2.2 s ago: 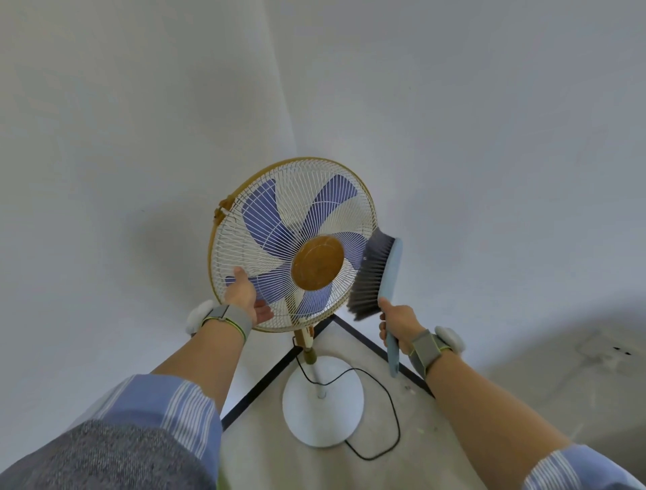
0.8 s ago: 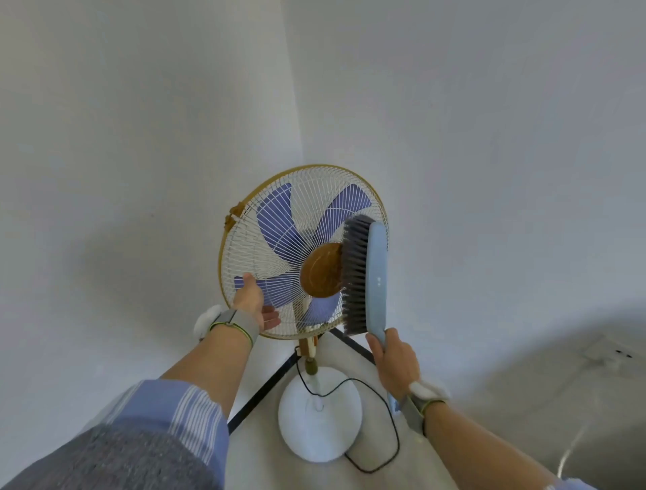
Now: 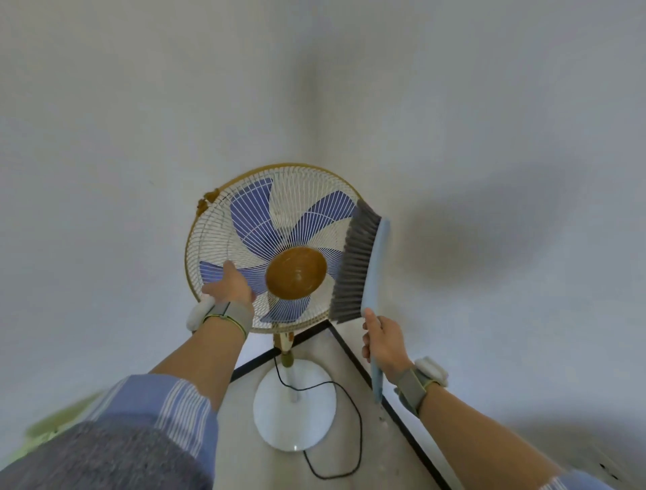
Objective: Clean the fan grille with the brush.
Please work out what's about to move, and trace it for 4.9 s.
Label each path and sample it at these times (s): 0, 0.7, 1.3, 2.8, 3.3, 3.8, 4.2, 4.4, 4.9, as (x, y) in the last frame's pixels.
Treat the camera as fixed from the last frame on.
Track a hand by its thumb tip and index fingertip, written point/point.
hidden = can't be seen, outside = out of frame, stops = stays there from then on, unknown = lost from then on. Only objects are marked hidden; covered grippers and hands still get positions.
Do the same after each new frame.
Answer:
light blue hand brush: (365, 283) (387, 283) (387, 251) (353, 220) (346, 246) (325, 265) (342, 246) (323, 209) (333, 192)
pedestal fan with blue blades: (288, 281) (296, 292) (288, 282) (253, 273) (250, 274) (257, 277) (251, 284) (251, 288) (255, 290)
left hand: (227, 258)/(215, 282) (292, 238)/(255, 188) (272, 242)/(247, 182) (221, 241)/(190, 183) (221, 243)/(191, 184) (234, 242)/(205, 183) (233, 247)/(207, 188) (232, 250)/(208, 191) (238, 252)/(217, 195)
right hand: (368, 307)/(365, 333) (390, 308)/(394, 339) (374, 277)/(383, 276) (334, 229)/(341, 251) (332, 247)/(347, 271) (320, 287)/(349, 286) (324, 249)/(336, 274) (307, 222)/(334, 229) (320, 214)/(351, 218)

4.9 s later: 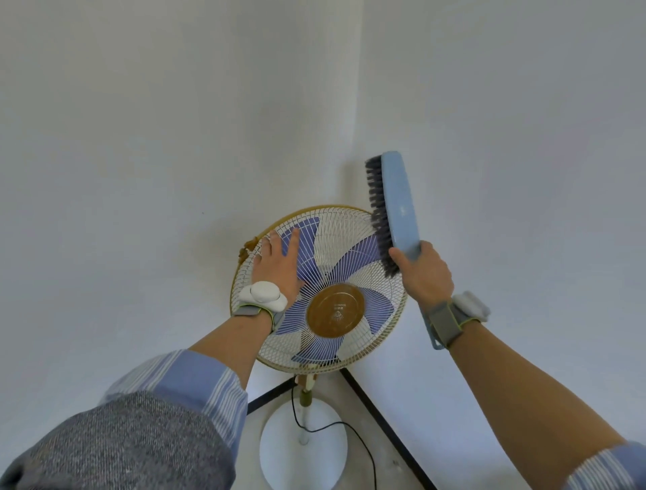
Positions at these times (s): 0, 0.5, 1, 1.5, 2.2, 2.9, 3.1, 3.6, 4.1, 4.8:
light blue hand brush: (401, 228) (386, 267) (408, 254) (405, 240) (433, 237) (414, 249) (396, 272) (414, 232) (386, 244) (408, 256)
pedestal fan with blue blades: (323, 316) (331, 314) (336, 318) (340, 319) (344, 321) (353, 324) (349, 324) stops
left hand: (306, 280)/(293, 226) (316, 277)/(303, 223) (320, 280)/(312, 229) (311, 281)/(308, 232) (312, 278)/(313, 233) (337, 277)/(343, 238) (331, 277)/(337, 236) (331, 282)/(335, 243) (325, 288)/(307, 237) (328, 289)/(310, 237)
right hand: (391, 247)/(413, 252) (381, 290)/(400, 285) (394, 267)/(389, 286) (393, 279)/(418, 279) (403, 263)/(420, 275) (397, 287)/(422, 290) (374, 291)/(391, 302) (396, 265)/(423, 267) (370, 264)/(381, 275) (400, 280)/(428, 279)

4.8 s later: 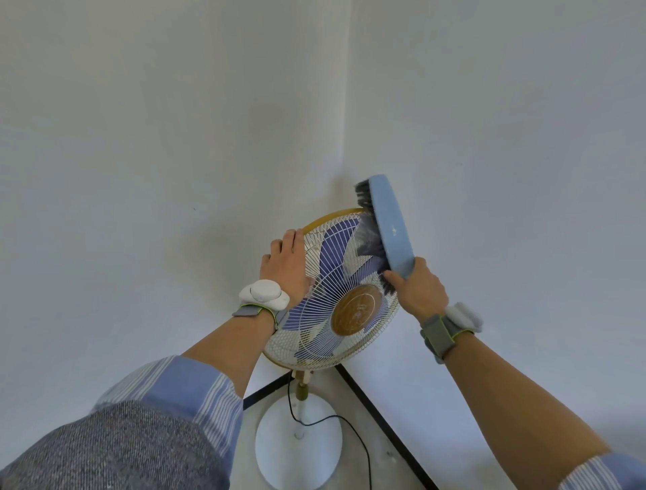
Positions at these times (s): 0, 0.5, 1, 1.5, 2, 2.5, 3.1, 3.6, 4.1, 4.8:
light blue hand brush: (394, 245) (398, 257) (417, 270) (408, 252) (444, 272) (477, 269) (410, 256) (364, 260) (336, 260) (401, 247)
pedestal fan with blue blades: (333, 314) (328, 314) (326, 320) (333, 343) (379, 397) (445, 388) (362, 356) (285, 325) (283, 315) (297, 302)
left hand: (316, 278)/(298, 229) (307, 277)/(289, 227) (305, 277)/(283, 233) (313, 287)/(294, 297) (381, 355)/(360, 356) (476, 384)/(469, 370) (359, 323)/(363, 310) (246, 279)/(247, 278) (263, 269)/(260, 273) (267, 287)/(265, 299)
right hand: (386, 269)/(413, 268) (379, 272)/(391, 285) (392, 283)/(403, 301) (380, 266)/(391, 278) (429, 294)/(423, 300) (454, 290)/(457, 300) (388, 283)/(390, 283) (339, 288)/(360, 284) (271, 305)/(344, 285) (361, 277)/(398, 279)

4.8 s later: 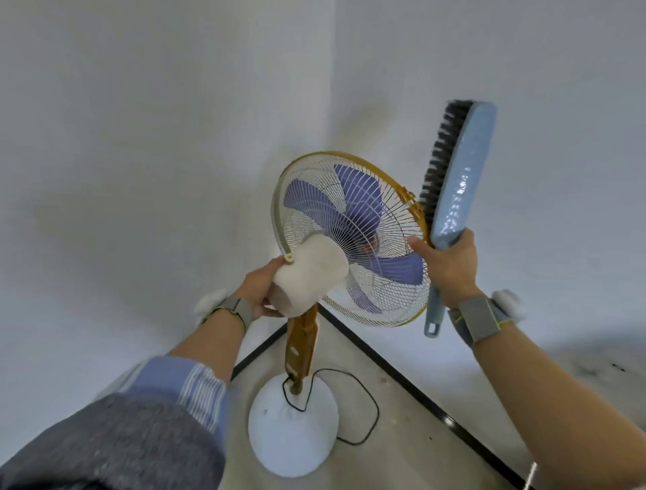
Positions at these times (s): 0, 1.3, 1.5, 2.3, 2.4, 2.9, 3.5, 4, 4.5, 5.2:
light blue hand brush: (452, 198) (390, 200) (394, 203) (327, 156) (300, 149) (302, 129) (279, 177) (303, 169) (297, 200) (276, 231)
pedestal fan with blue blades: (331, 271) (325, 318) (312, 314) (268, 304) (267, 301) (275, 295) (261, 297) (266, 298) stops
left hand: (292, 258)/(284, 270) (298, 328)/(288, 351) (272, 319)/(265, 334) (307, 348)/(284, 284) (309, 346)/(284, 284) (329, 333)/(298, 279) (308, 341)/(287, 287) (316, 336)/(284, 279) (304, 329)/(278, 310) (295, 326)/(269, 310)
right hand: (409, 236)/(444, 233) (381, 232)/(394, 219) (389, 236)/(406, 214) (316, 172)/(321, 200) (286, 165)/(298, 184) (311, 164)/(316, 126) (271, 185)/(294, 200) (297, 206)/(316, 209) (307, 243)/(329, 224) (278, 267)/(303, 256)

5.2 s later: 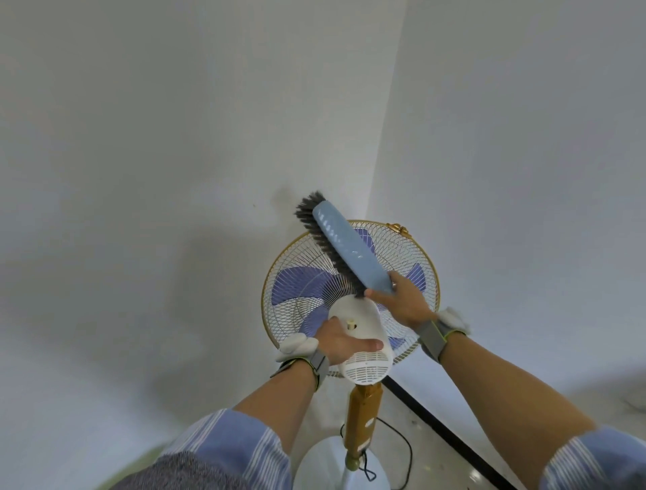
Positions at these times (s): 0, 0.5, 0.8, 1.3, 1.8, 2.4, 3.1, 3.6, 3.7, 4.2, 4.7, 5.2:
light blue hand brush: (358, 261) (386, 240) (379, 292) (428, 334) (407, 343) (407, 295) (397, 321) (423, 352) (419, 379) (443, 384) (460, 257) (458, 231)
pedestal fan with blue blades: (354, 320) (358, 321) (352, 326) (355, 329) (350, 340) (356, 327) (354, 330) (354, 326) (354, 326) (369, 327) stops
left hand: (385, 343)/(349, 331) (379, 323)/(355, 331) (324, 312)/(341, 332) (314, 317)/(343, 336) (289, 318)/(322, 334) (314, 314)/(331, 332) (343, 334)/(345, 337) (341, 317)/(334, 323) (336, 315)/(330, 321) (366, 302)/(348, 308) (389, 323)/(359, 307) (383, 324)/(354, 306)
right hand: (363, 292)/(379, 283) (386, 260)/(397, 253) (390, 316)/(396, 301) (445, 351)/(452, 344) (424, 363)/(426, 336) (411, 310)/(426, 290) (394, 350)/(400, 348) (429, 367)/(432, 396) (425, 393)/(431, 421) (450, 400)/(462, 413) (459, 282)/(464, 285) (453, 254)/(468, 256)

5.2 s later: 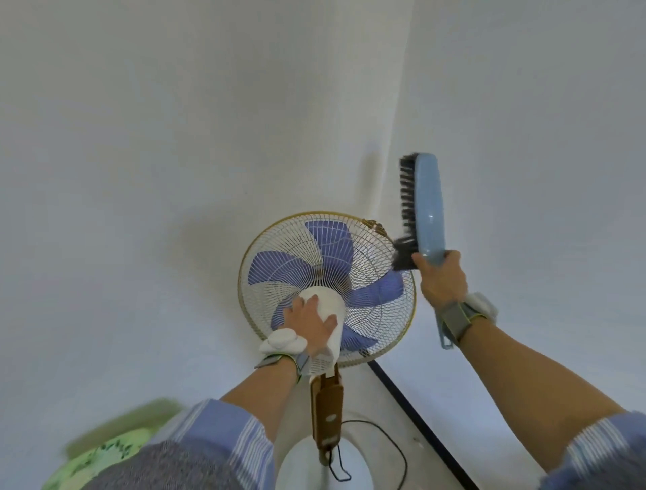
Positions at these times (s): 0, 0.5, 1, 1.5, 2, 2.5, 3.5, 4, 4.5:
light blue hand brush: (427, 230) (377, 234) (428, 222) (386, 275) (343, 292) (379, 261) (410, 305) (439, 335) (388, 362)
pedestal fan with blue blades: (325, 313) (311, 308) (316, 307) (312, 309) (311, 308) (314, 308) (315, 308) (322, 314) (319, 307)
left hand: (333, 315)/(313, 294) (325, 308)/(306, 299) (329, 307)/(310, 297) (323, 310)/(307, 300) (324, 309)/(309, 299) (328, 309)/(312, 297) (336, 321)/(311, 291) (340, 320)/(317, 298) (324, 303)/(310, 299)
right hand: (415, 254)/(439, 259) (364, 256)/(383, 265) (405, 250)/(429, 263) (372, 310)/(396, 318) (341, 322)/(365, 316) (368, 292)/(395, 296) (386, 313)/(400, 335) (417, 333)/(422, 364) (394, 396)/(416, 396)

